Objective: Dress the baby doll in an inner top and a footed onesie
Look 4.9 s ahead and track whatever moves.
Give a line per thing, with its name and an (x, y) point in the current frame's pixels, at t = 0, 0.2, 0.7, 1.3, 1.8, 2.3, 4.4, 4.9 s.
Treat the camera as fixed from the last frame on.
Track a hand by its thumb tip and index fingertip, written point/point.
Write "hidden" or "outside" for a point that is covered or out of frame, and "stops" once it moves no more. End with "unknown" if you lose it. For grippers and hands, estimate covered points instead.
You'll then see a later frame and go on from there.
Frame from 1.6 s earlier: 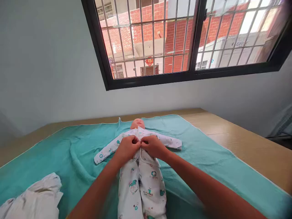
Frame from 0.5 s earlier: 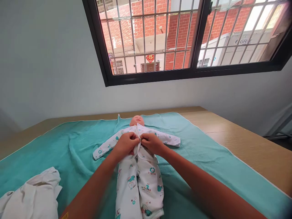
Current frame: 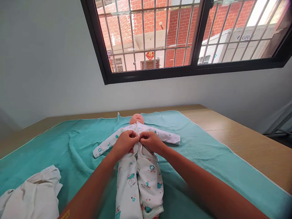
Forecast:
white printed baby onesie: (138, 158) (138, 158) (138, 158) (138, 157) (138, 158) (138, 157) (139, 127) (136, 153)
left hand: (140, 138)/(137, 141) (138, 139)/(135, 139) (138, 139)/(137, 139) (139, 135)/(134, 137) (137, 138)/(137, 141) (138, 136)/(135, 138) (136, 136)/(137, 133) (134, 138)/(140, 134)
right hand: (141, 141)/(141, 143) (140, 142)/(139, 145) (139, 133)/(142, 141) (139, 135)/(143, 141) (138, 133)/(141, 138) (137, 133)/(141, 137) unknown

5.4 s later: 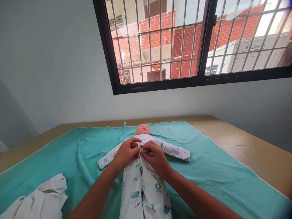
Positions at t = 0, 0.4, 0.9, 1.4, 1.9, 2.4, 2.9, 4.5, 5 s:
white printed baby onesie: (143, 170) (143, 171) (142, 171) (142, 171) (143, 171) (142, 171) (142, 170) (145, 161) (144, 166)
left hand: (140, 149)/(143, 143) (140, 152)/(141, 146) (141, 149)/(140, 144) (141, 151)/(142, 150) (142, 150)/(143, 150) (140, 150)/(141, 154) (134, 140)/(135, 140) (140, 140)/(139, 142) (141, 144)/(143, 146)
right hand: (142, 152)/(141, 150) (142, 151)/(141, 150) (142, 152)/(142, 150) (144, 150)/(143, 154) (145, 151)/(145, 155) (143, 152)/(142, 155) (149, 142)/(147, 145) unknown

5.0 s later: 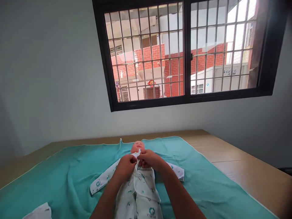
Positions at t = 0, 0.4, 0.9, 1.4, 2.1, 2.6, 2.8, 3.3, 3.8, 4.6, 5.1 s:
left hand: (135, 163)/(137, 164) (137, 155)/(135, 158) (138, 155)/(135, 156) (137, 157)/(136, 156) (135, 156)/(138, 155) (134, 156)/(137, 153) (135, 155)/(136, 153) (132, 157)/(135, 154) (136, 155)/(139, 156) (132, 147)/(134, 150) (135, 148)/(136, 150)
right hand: (138, 159)/(138, 162) (136, 155)/(138, 161) (137, 154)/(139, 162) (137, 155)/(137, 164) (137, 162)/(138, 164) (138, 160)/(139, 164) (139, 162)/(138, 162) (140, 152)/(140, 155) (137, 156)/(141, 158) (139, 149)/(140, 151) (136, 148)/(138, 152)

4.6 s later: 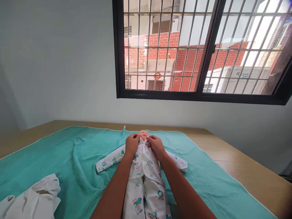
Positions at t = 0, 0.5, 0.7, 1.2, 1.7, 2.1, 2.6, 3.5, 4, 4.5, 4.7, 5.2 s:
left hand: (140, 135)/(141, 138) (142, 136)/(143, 139) (143, 138)/(143, 140) (143, 137)/(142, 139) (143, 137)/(142, 140) (144, 139)/(143, 139) (143, 137)/(140, 136) (142, 139)/(141, 137) (141, 137)/(143, 137) (140, 139)/(140, 135) (142, 140)/(139, 135) (143, 142)/(141, 138)
right hand: (146, 138)/(147, 140) (143, 137)/(145, 140) (144, 136)/(145, 140) (144, 138)/(145, 141) (143, 139)/(144, 141) (144, 139)/(145, 140) (146, 138)/(144, 139) (142, 140)/(143, 140) stops

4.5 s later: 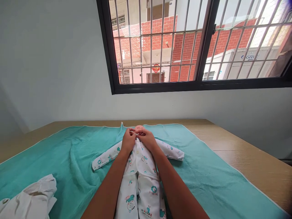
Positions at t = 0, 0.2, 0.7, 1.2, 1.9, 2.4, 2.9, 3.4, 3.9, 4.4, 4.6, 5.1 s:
left hand: (135, 135)/(135, 131) (137, 136)/(134, 131) (138, 138)/(135, 134) (138, 133)/(136, 132) (138, 135)/(139, 134) (138, 135)/(138, 135) (137, 135)/(137, 135) (140, 135)/(138, 135) (135, 136)/(138, 135) (137, 137)/(140, 138) (140, 136)/(141, 139) (139, 137)/(139, 137)
right hand: (136, 136)/(135, 134) (137, 136)/(135, 133) (137, 137)/(137, 134) (138, 136)/(136, 135) (139, 135)/(138, 135) (139, 136)/(138, 134) (138, 137)/(138, 135) (140, 136)/(139, 135) (140, 136)/(139, 136) (135, 135)/(141, 140) (139, 135)/(141, 138) (143, 141)/(145, 140)

